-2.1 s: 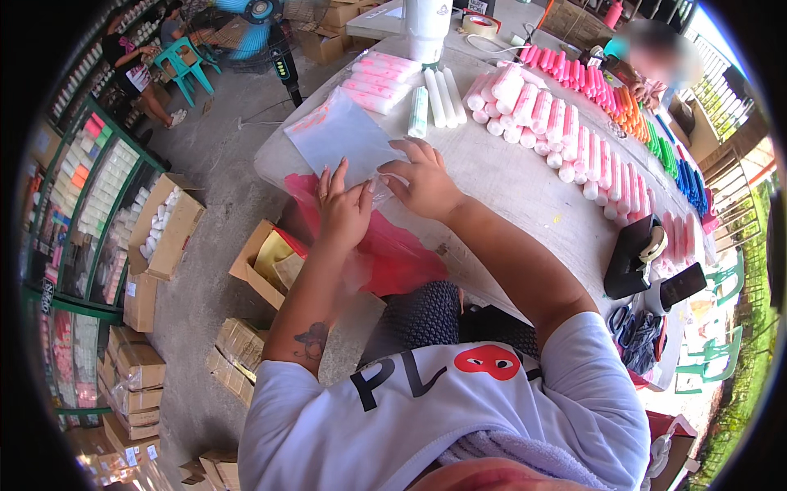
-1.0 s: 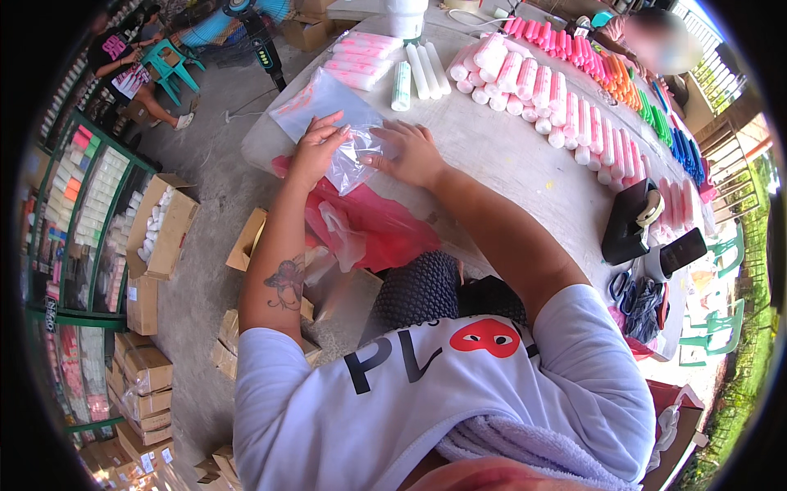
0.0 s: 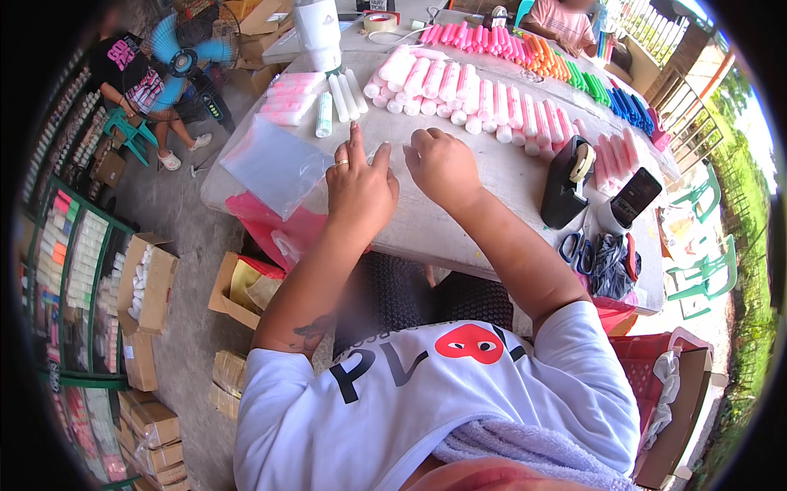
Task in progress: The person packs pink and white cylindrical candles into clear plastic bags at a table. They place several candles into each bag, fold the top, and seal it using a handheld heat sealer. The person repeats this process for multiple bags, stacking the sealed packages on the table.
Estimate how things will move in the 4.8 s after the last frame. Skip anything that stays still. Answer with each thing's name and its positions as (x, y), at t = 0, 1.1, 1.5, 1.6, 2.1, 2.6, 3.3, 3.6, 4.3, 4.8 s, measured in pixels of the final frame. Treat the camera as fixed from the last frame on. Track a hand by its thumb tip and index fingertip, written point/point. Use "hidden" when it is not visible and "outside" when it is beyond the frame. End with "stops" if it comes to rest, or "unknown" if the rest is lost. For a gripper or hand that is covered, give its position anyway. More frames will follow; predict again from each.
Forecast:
clear plastic bag: (391, 166) (396, 163) (398, 171) (397, 168) (408, 177) (389, 160) (396, 163) (393, 168) (415, 181) (414, 179)
pair of pink and white candles: (469, 88) (469, 88) (463, 85) (459, 86) (451, 170) (397, 164) (399, 163) (390, 162) (419, 173) (420, 171)
single pink and white candle: hidden hidden hidden hidden hidden hidden (492, 141) (440, 201) (397, 192) (396, 189)
left hand: (389, 176)/(382, 138) (361, 185)/(389, 174) (371, 170)/(398, 152) (368, 165)/(393, 146) (405, 167)/(421, 130) (402, 205)/(410, 168) (411, 208)/(417, 182) (408, 208)/(410, 172) (474, 248)/(497, 213) (423, 214)/(427, 206)
right hand: (412, 152)/(419, 149) (430, 138)/(439, 119) (447, 111)/(447, 82) (455, 105)/(458, 79) (468, 191)/(457, 159) (431, 184)/(421, 164) (518, 155)/(521, 144) (457, 212)/(469, 202) (467, 199)/(470, 193) (458, 213)/(457, 204)

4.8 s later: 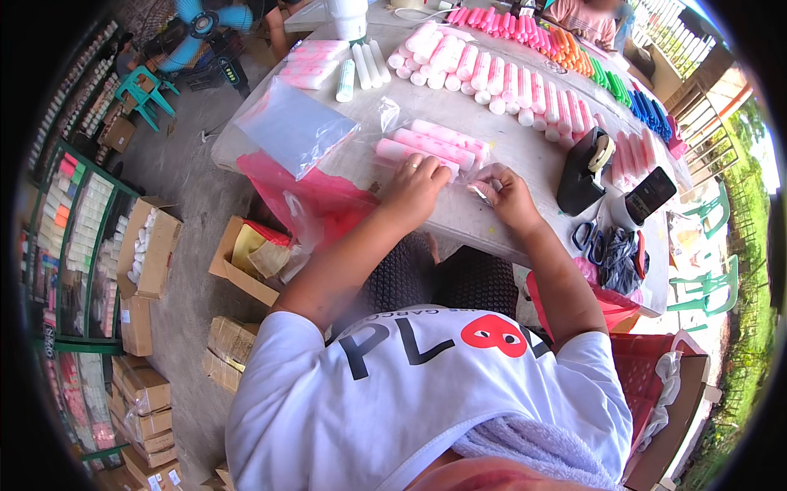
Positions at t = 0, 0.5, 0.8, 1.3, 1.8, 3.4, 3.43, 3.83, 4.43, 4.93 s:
clear plastic bag: (433, 150) (433, 172) (433, 171) (440, 169) (448, 176) (446, 173) (448, 172) (456, 169) (461, 173) (463, 171)
pair of pink and white candles: (440, 142) (449, 161) (450, 160) (455, 159) (454, 164) (442, 152) (442, 152) (452, 153) (456, 157) (457, 157)
single pink and white candle: (414, 158) (417, 176) (421, 177) (424, 176) (428, 183) (432, 176) (433, 176) (437, 175) (446, 178) (449, 182)
left hand: (439, 186)/(445, 177) (460, 220)/(461, 216) (455, 211)/(457, 209) (452, 214)/(454, 212) (460, 223)/(462, 221) (443, 203)/(447, 199) (444, 203)/(448, 199) (461, 202)/(466, 200) (466, 206)/(472, 201) (405, 188)/(413, 184)
right hand: (474, 188)/(474, 179) (482, 214)/(473, 208) (498, 204)/(492, 184) (492, 195)/(493, 184) (503, 182)/(505, 186) (508, 204)/(494, 187) (512, 207)/(498, 192) (486, 209)/(488, 192) (480, 208)/(485, 196) (474, 204)/(475, 200)

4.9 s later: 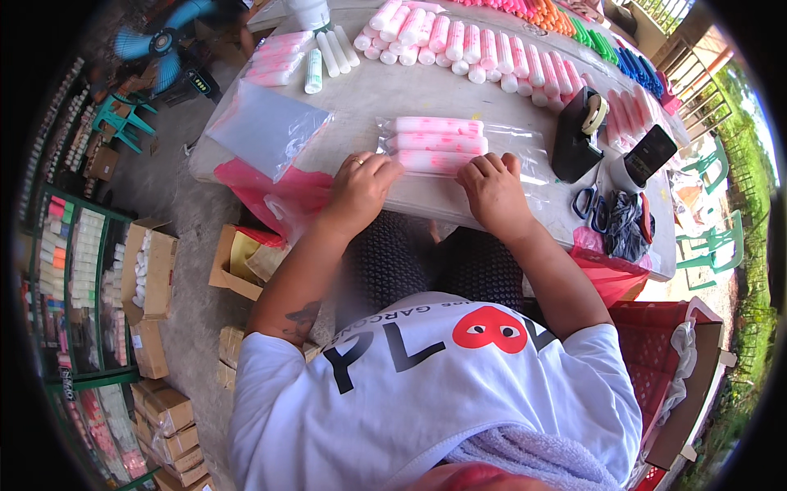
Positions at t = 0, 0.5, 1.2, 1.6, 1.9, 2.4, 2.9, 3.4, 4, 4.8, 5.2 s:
clear plastic bag: (449, 149) (455, 148) (452, 144) (463, 156) (466, 156) (465, 156) (459, 154) (465, 156) stops
pair of pink and white candles: (439, 135) (440, 135) (440, 134) (453, 142) stops
single pink and white candle: (435, 162) (451, 164) (451, 165) (464, 175) (463, 174) (461, 174) (465, 174) (466, 175) (447, 173) (453, 174) (455, 174)
left hand: (389, 174)/(396, 169) (441, 180)/(442, 167) (437, 158)/(438, 156) (446, 158)/(443, 155) (445, 158)/(441, 155) (440, 161)/(439, 151) (449, 155)/(447, 146) (453, 160)/(451, 152) (396, 181)/(385, 175) (394, 157)/(381, 166) (393, 158)/(380, 169)
right hand: (464, 182)/(466, 177) (465, 180)/(465, 178) (473, 172)/(480, 169) (523, 178)/(533, 188) (606, 148)/(611, 153) (581, 165)/(577, 165) (477, 169)/(484, 166) (498, 157)/(507, 141) unknown

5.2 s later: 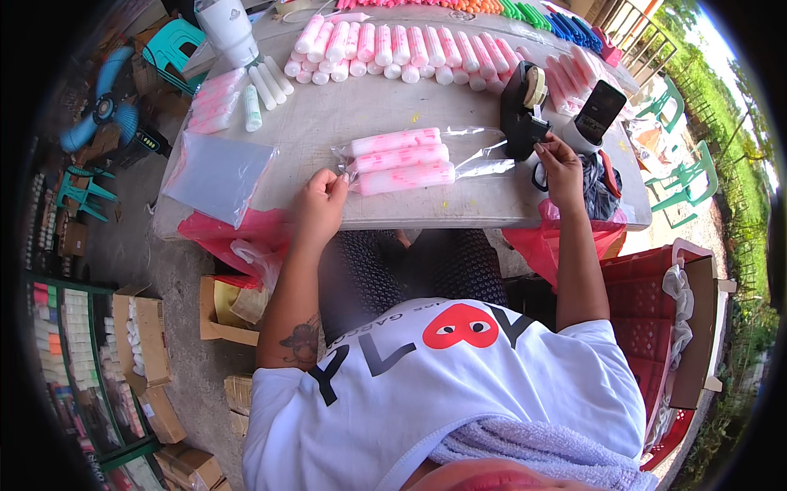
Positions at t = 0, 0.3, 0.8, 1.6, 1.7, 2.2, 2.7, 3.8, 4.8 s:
clear plastic bag: (416, 161) (402, 160) (400, 165) (404, 179) (399, 185) (394, 111) (399, 123) (400, 140) (403, 140)
pair of pink and white candles: (398, 150) (392, 149) (375, 152) (399, 185) (397, 195) (379, 129) (385, 136) (386, 154) (390, 154)
single pink and white candle: (406, 178) (403, 176) (405, 176) (430, 173) (426, 181) (426, 121) (429, 131) (429, 146) (430, 149)
left hand: (342, 178)/(332, 192) (345, 175)/(335, 190) (346, 183)/(336, 196) (406, 219)/(385, 197) (406, 235)/(384, 200) (389, 135)/(360, 88) (389, 130)/(366, 88) (383, 110)/(393, 86) (392, 116)/(395, 96)
right hand: (538, 144)/(537, 140) (429, 165)/(432, 156) (379, 175)/(403, 145) (425, 200)/(450, 185) (429, 211)/(451, 193) (410, 130)/(406, 97) (417, 125)/(433, 82) (430, 94)/(416, 100) (430, 112)/(421, 101)

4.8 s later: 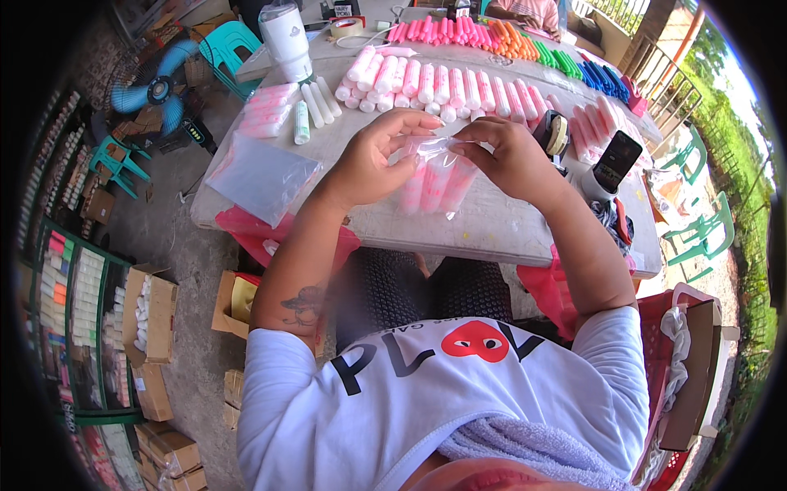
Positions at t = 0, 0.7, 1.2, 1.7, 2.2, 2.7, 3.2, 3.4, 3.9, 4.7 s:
left hand: (429, 150)/(434, 133) (430, 148)/(435, 134) (423, 160)/(429, 157) (428, 149)/(430, 137) (418, 148)/(427, 142) (418, 148)/(427, 137) (405, 160)/(426, 145) (399, 176)/(429, 148) (435, 179)/(438, 158) (438, 178)/(441, 158)
right hand: (462, 150)/(456, 140) (461, 149)/(457, 142) (462, 157)/(450, 147) (465, 154)/(450, 140) (474, 153)/(466, 139) (474, 159)/(459, 142) (474, 170)/(458, 152) (472, 182)/(453, 155) (454, 182)/(454, 159) (570, 157)/(567, 152)

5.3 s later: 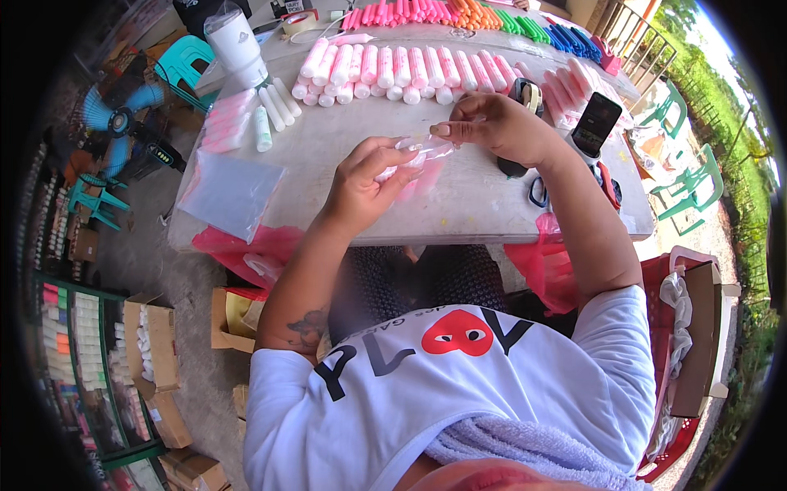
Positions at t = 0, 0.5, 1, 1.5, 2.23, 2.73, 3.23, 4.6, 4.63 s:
clear plastic bag: (417, 164) (407, 159) (423, 154) (433, 145) (431, 142) (432, 139) (433, 132) (225, 116) (223, 117)
pair of pink and white candles: (405, 168) (395, 164) (414, 163) (424, 154) (424, 150) (426, 147) (429, 141) (230, 118) (227, 120)
single pink and white candle: (433, 163) (427, 154) (438, 144) (447, 136) (442, 131) (441, 128) (441, 119) (226, 104) (225, 105)
left hand: (409, 173)/(411, 153) (396, 162)/(401, 132) (415, 180)/(404, 155) (436, 180)/(417, 163) (429, 176)/(409, 151) (444, 179)/(411, 152) (440, 174)/(409, 149) (229, 126)/(229, 113) (231, 127)/(229, 115)
right hand: (436, 135)/(454, 144) (432, 170)/(440, 147) (538, 126)/(536, 124) (485, 139)/(485, 145) (534, 124)/(538, 133) (533, 159)/(537, 161) (429, 150)/(436, 167) (408, 214)/(412, 209) (401, 215)/(403, 209)

